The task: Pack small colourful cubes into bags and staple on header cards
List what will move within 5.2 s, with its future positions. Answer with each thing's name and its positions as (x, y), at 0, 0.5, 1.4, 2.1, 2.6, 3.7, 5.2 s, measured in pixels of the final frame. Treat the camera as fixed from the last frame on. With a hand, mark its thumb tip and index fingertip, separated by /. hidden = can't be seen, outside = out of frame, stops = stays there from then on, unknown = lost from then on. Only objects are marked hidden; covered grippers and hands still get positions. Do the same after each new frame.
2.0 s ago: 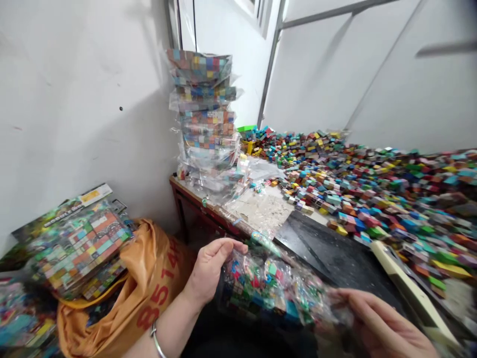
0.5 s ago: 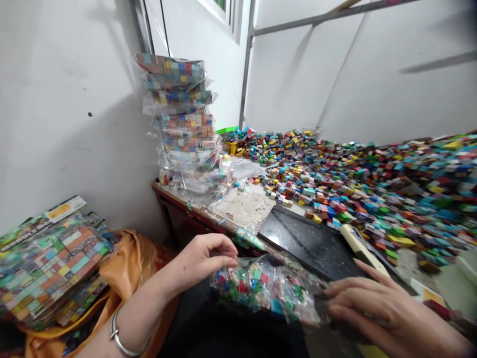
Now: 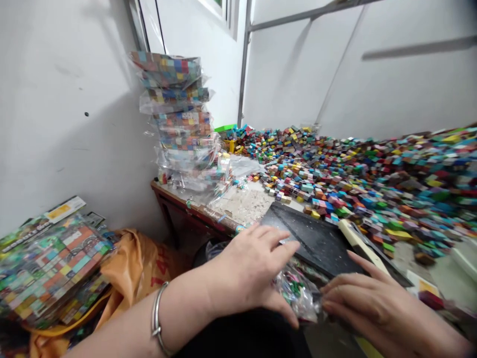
clear plastic bag of colourful cubes: (287, 288) (285, 293) (280, 292) (265, 288) (264, 287) (274, 292) (273, 291)
left hand: (316, 340)/(305, 255) (293, 328)/(274, 312) (268, 323)/(270, 280) (265, 277)/(259, 273) (264, 273)/(258, 268) (268, 265)/(262, 267) (260, 268)/(255, 263)
right hand: (327, 307)/(322, 317) (329, 313)/(328, 328) (332, 313)/(326, 322) (297, 285)/(293, 285) (276, 252)/(277, 258) (292, 267)/(300, 286) (315, 315)/(297, 293)

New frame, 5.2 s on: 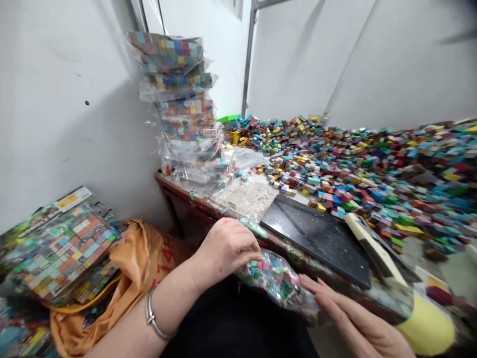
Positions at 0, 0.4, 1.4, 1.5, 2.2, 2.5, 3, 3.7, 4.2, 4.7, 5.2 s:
clear plastic bag of colourful cubes: (276, 280) (272, 278) (263, 273) (266, 273) (267, 271) (268, 272) (258, 274) (268, 283) (278, 273) (278, 265) (278, 261)
left hand: (263, 258)/(258, 253) (219, 254)/(219, 220) (215, 233)/(220, 239) (215, 232)/(220, 237) (216, 232)/(218, 229) (217, 233)/(219, 233) (215, 233)/(217, 227) (266, 260)/(267, 262) (272, 245)/(275, 253) (275, 248)/(274, 242) (275, 245)/(276, 247)

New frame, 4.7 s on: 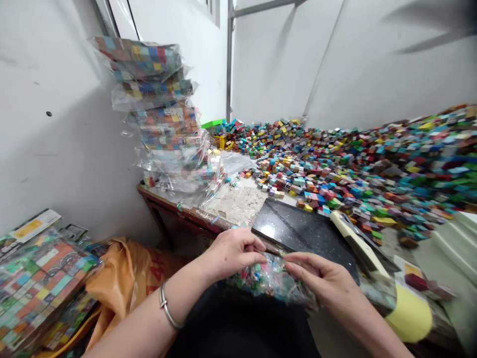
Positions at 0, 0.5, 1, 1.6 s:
left hand: (268, 261)/(267, 253) (268, 256)/(268, 257) (269, 263)/(271, 265) (271, 263)/(271, 265)
right hand: (287, 263)/(282, 261) (295, 262)/(290, 261) (292, 268)/(282, 262) (302, 263)/(294, 263)

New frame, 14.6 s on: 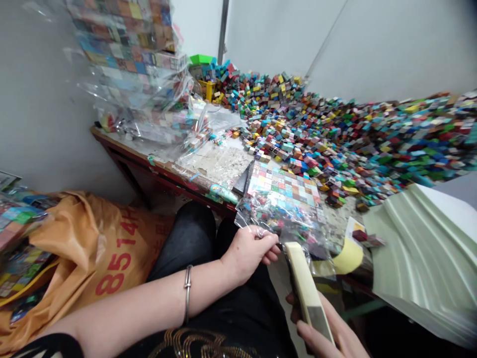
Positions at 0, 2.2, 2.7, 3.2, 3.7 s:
cream plier stapler: (307, 294) (348, 287) (337, 277) (333, 263) (366, 279)
right hand: (299, 318)/(292, 286) (354, 307)/(306, 266) (339, 280)/(301, 249) (335, 259)/(314, 250) (366, 298)/(302, 248)

